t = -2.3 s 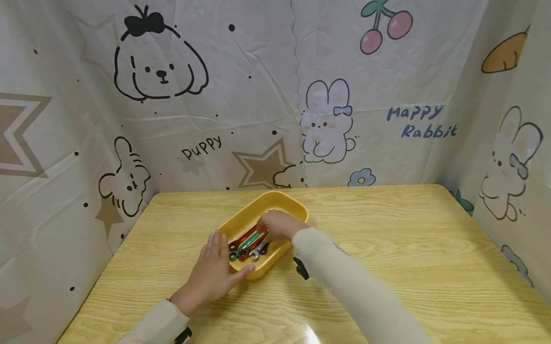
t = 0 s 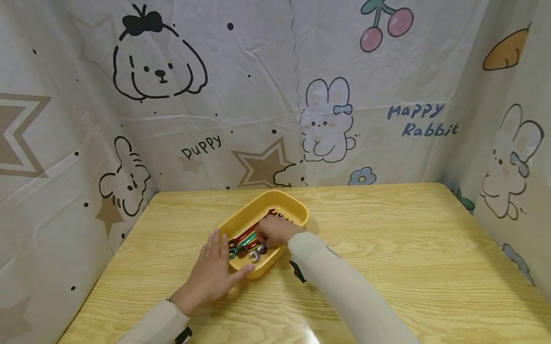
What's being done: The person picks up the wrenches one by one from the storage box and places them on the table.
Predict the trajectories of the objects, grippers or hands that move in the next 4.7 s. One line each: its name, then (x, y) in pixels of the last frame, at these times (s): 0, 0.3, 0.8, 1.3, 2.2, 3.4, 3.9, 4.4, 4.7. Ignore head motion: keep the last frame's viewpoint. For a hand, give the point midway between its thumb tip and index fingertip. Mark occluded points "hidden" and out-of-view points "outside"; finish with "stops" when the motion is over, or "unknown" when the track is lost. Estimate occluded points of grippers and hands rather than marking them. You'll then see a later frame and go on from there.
silver open-end wrench: (263, 243) (261, 241) (259, 230) (264, 207) (335, 213) (334, 236) stops
right hand: (266, 241) (263, 242) (255, 231) (260, 203) (329, 204) (330, 226) stops

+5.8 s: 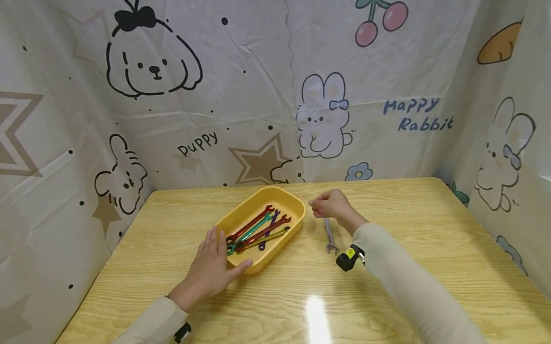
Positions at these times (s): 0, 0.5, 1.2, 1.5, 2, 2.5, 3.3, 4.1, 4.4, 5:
gold combination wrench: (264, 240) (264, 240) (264, 240) (264, 240) (264, 240) (264, 240) (260, 242) (260, 235) (262, 228) (270, 205)
right hand: (308, 204) (270, 210) (269, 222) (269, 223) (270, 231) (267, 237) (266, 239) (264, 232) (264, 227) (272, 207)

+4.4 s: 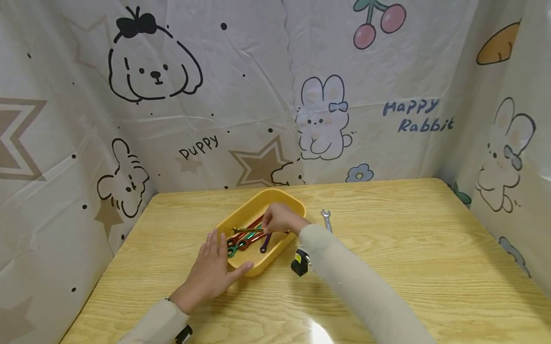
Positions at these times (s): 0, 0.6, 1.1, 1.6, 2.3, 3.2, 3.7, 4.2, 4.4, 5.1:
gold combination wrench: (263, 230) (270, 208) (314, 198) (343, 206) (345, 231) (341, 234) (340, 235) (338, 235) (336, 231) (336, 231)
right hand: (265, 229) (272, 209) (314, 199) (341, 208) (343, 229) (342, 232) (342, 235) (343, 235) (343, 235) (317, 210)

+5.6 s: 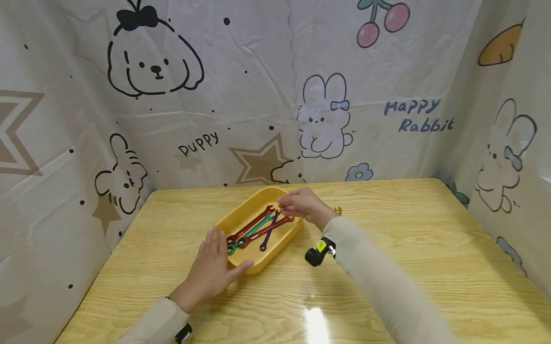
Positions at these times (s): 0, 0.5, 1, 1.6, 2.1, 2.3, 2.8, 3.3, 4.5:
red combination wrench: (266, 230) (266, 230) (266, 230) (262, 233) (263, 231) (264, 232) (265, 230) (266, 215) (265, 200)
right hand: (278, 201) (263, 214) (268, 222) (259, 226) (261, 232) (261, 233) (261, 230) (259, 215) (259, 195)

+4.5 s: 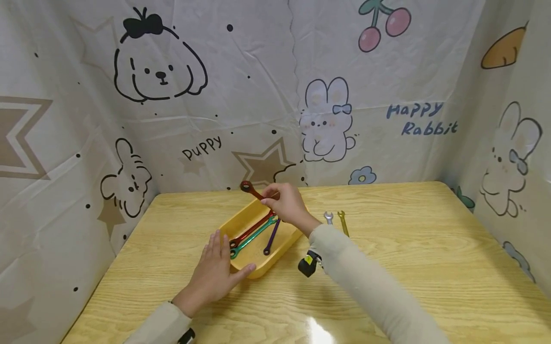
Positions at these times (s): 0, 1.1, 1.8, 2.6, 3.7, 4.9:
red combination wrench: (268, 204) (330, 195) (362, 221) (361, 233) stops
right hand: (261, 199) (327, 187) (357, 210) (354, 223) (355, 227) (356, 228)

